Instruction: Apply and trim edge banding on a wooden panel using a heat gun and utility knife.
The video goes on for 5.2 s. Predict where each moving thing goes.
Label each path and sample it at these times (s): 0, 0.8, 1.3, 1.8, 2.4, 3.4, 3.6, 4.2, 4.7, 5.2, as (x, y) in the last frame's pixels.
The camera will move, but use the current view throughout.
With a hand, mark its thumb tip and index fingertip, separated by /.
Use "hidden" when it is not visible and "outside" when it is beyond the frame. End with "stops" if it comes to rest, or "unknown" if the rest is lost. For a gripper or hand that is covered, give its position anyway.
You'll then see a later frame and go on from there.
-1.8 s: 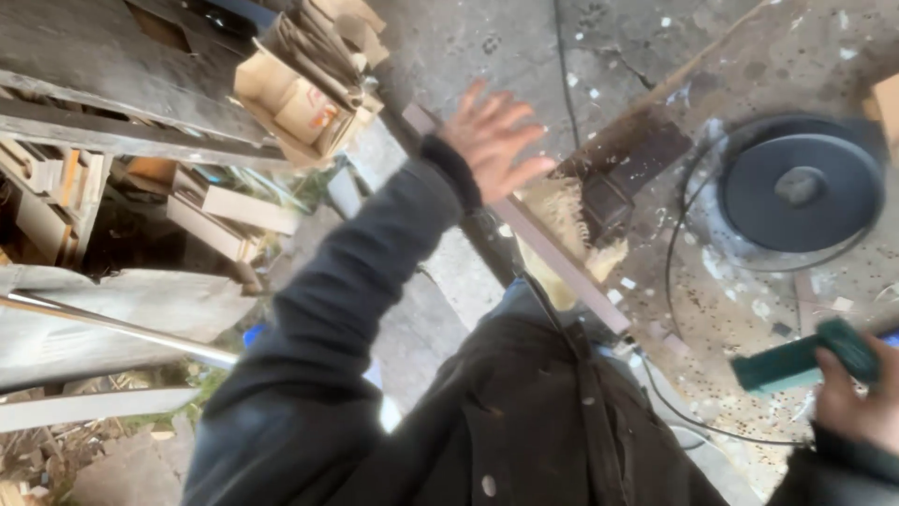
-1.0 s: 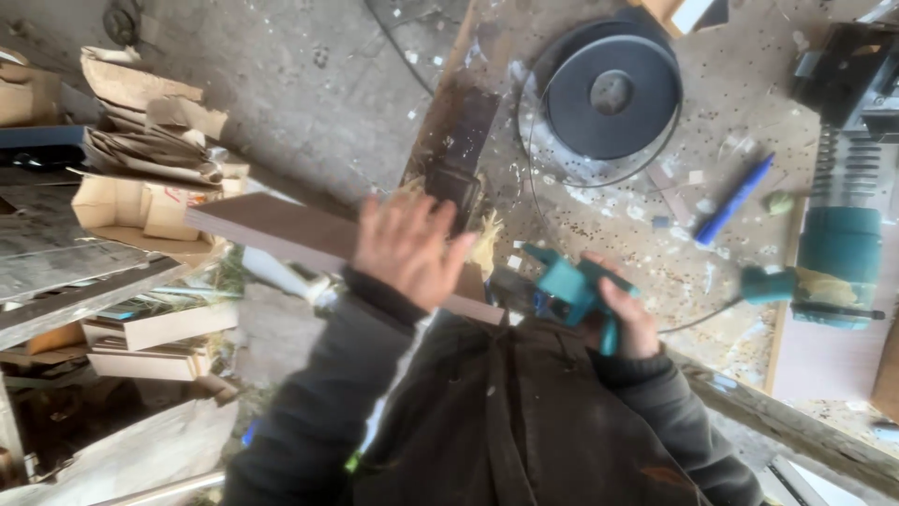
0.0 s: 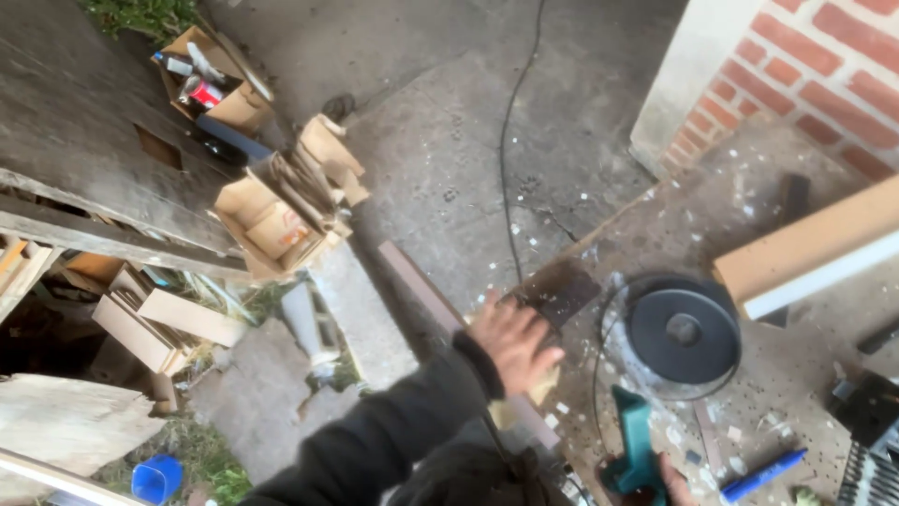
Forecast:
teal edge banding cutter: (635, 450) (614, 460) (624, 446) (641, 457) (658, 439) (420, 359) (439, 336) (455, 327) (484, 329) (452, 333)
left hand: (558, 353)/(538, 318) (501, 309)/(489, 288) (477, 256)/(470, 242) (611, 418)/(623, 398) (603, 417)/(625, 386) (417, 345)/(439, 345) (437, 327)/(454, 330) (458, 318)/(474, 324) (476, 327)/(482, 326) (458, 339)/(497, 331)
right hand: (667, 454)/(632, 445) (642, 464)/(631, 448) (652, 445)/(644, 425) (633, 450)/(655, 426) (654, 435)/(667, 409) (469, 335)/(463, 308) (487, 305)/(483, 285) (491, 301)/(492, 286) (446, 273)/(453, 282) (460, 354)/(463, 337)

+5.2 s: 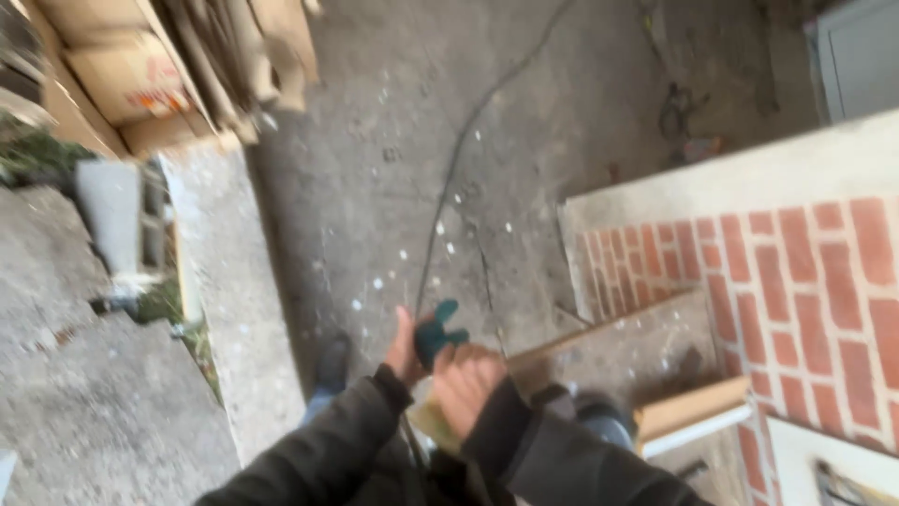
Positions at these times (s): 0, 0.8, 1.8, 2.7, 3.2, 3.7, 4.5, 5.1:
wood-grain panel: (507, 399) (507, 399) (507, 399) (507, 399) (507, 399) (507, 399) (438, 388) (415, 319)
teal edge banding cutter: (437, 336) (444, 348) (636, 443) (555, 456) outside stops
left hand: (403, 309)/(442, 315) (470, 309)/(483, 324) (372, 309)/(377, 294) (346, 203)/(361, 207) (346, 202)/(350, 195) (335, 245)/(341, 235) (354, 351)/(363, 343) (370, 325)/(380, 305)
right hand: (449, 378)/(459, 359) (459, 378)/(464, 375) (620, 491)/(679, 479) (557, 480)/(565, 467) unknown

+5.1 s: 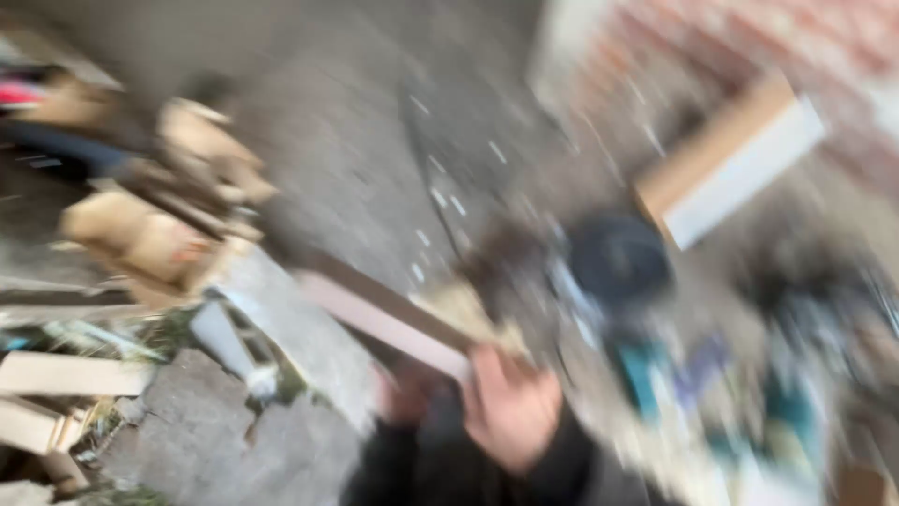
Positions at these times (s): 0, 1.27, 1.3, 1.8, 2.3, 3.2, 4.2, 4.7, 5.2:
wood-grain panel: (410, 326) (591, 356) (626, 367) (553, 441) (592, 480) (563, 375) (558, 502) (559, 497) (559, 489)
silver utility knife: hidden hidden hidden hidden hidden (631, 169) (759, 204) (750, 207) (734, 213)
left hand: (417, 349)/(416, 328) (556, 266)/(576, 283) (563, 277)/(582, 295) (476, 315)/(497, 320) (478, 263)/(534, 327) (461, 315)/(488, 288) (480, 356)/(497, 321) (490, 357)/(505, 322) (491, 356)/(504, 324)
right hand: (469, 379)/(481, 366) (777, 475)/(767, 467) (762, 458)/(752, 451) (623, 466)/(619, 458) unknown

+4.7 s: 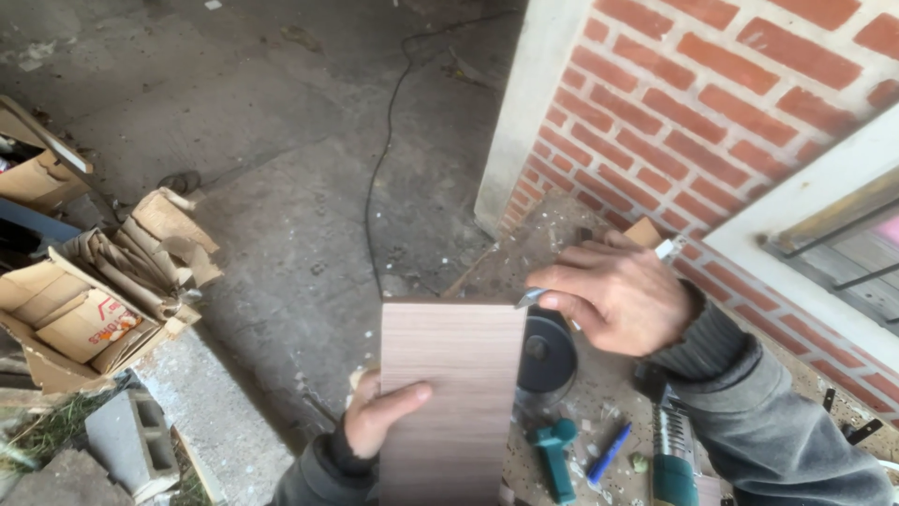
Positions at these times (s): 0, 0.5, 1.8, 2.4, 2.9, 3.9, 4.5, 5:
wood-grain panel: (448, 410) (447, 415) (440, 354) (439, 347) (420, 338) (395, 346) (397, 343) (384, 370)
silver utility knife: (597, 274) (592, 280) (528, 448) (531, 464) (528, 458) (537, 399) (545, 398) (547, 403)
left hand: (423, 392)/(440, 369) (424, 394)/(439, 371) (423, 326)/(422, 301) (429, 323)/(421, 291) (408, 320)/(399, 289) (346, 335)/(366, 314) (345, 339)/(367, 318) (336, 363)/(349, 341)
right hand: (547, 306)/(539, 292) (531, 306)/(530, 296) (524, 450)/(522, 439) (527, 464)/(526, 455) (525, 460)/(523, 449) (536, 404)/(534, 396) (544, 405)/(540, 395) (542, 407)/(541, 399)

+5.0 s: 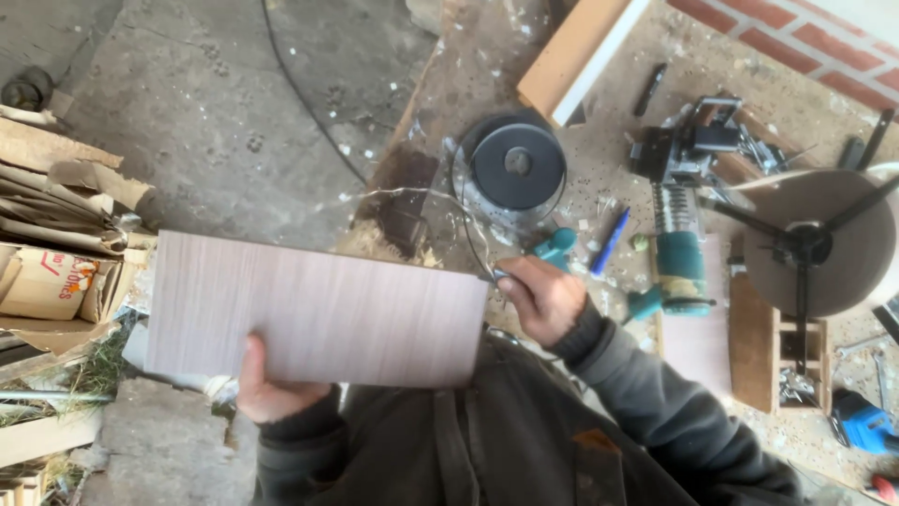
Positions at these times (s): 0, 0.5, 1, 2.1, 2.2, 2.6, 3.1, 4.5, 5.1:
wood-grain panel: (317, 313) (321, 334) (327, 349) (329, 343) (302, 350) (269, 383) (312, 332) (269, 395) (275, 394)
silver utility knife: (506, 277) (508, 293) (494, 338) (514, 331) (489, 323) (461, 335) (435, 361) (496, 291) (504, 296)
left hand: (249, 338)/(266, 299) (284, 374)/(278, 333) (293, 389)/(284, 345) (294, 397)/(314, 377) (282, 403)/(304, 378) (209, 426)/(255, 364) (283, 312)/(316, 290) (215, 342)/(255, 326) (206, 288)/(283, 357)
right hand: (502, 284)/(500, 275) (500, 297)/(499, 289) (491, 342)/(485, 331) (492, 349)/(486, 312) (459, 359)/(461, 300) (414, 355)/(419, 318) (410, 358)/(406, 338) (505, 287)/(493, 280) (504, 296)/(500, 290)

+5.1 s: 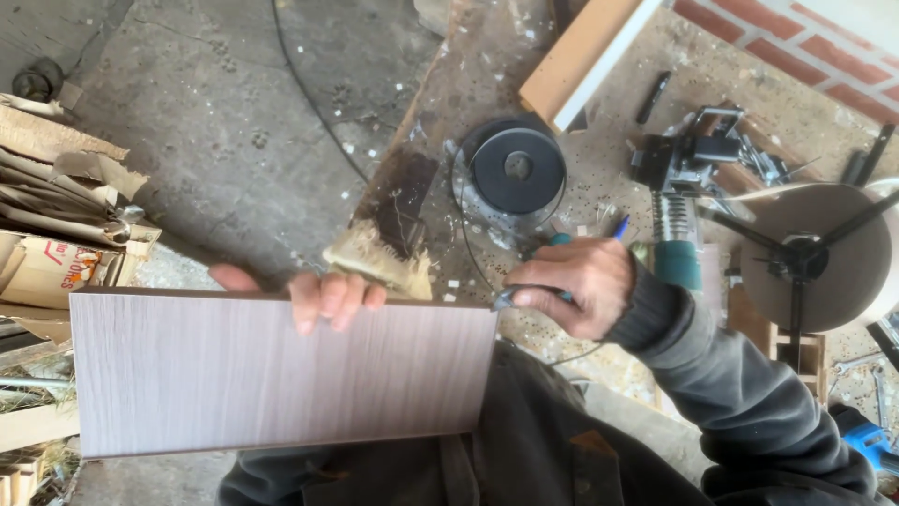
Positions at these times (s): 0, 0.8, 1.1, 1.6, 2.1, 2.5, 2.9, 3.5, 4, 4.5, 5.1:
wood-grain panel: (284, 372) (311, 402) (314, 403) (296, 414) (298, 416) (302, 415) (283, 424) (408, 270) (357, 304) (375, 341) (382, 338)
silver utility knife: (517, 297) (507, 303) (501, 315) (501, 357) (503, 359) (505, 356) (533, 310) (520, 155) (478, 166) (432, 203) (447, 223)
left hand: (224, 262)/(294, 336) (280, 276)/(308, 348) (271, 281)/(302, 352) (233, 302)/(279, 372) (227, 310)/(271, 379) (236, 358)/(262, 351) (190, 402)/(205, 348) (269, 309)/(357, 251) (305, 297)/(310, 269) (330, 343)/(342, 305) (342, 350)/(350, 309)
right hand: (517, 296)/(512, 290) (500, 301)/(497, 293) (499, 320)/(494, 310) (502, 353)/(498, 340) (504, 358)/(501, 344) (507, 358)/(506, 346) (506, 330)/(502, 304) (459, 122)/(480, 143) (445, 113)/(445, 145) (411, 232)/(421, 191) (419, 253)/(439, 211)

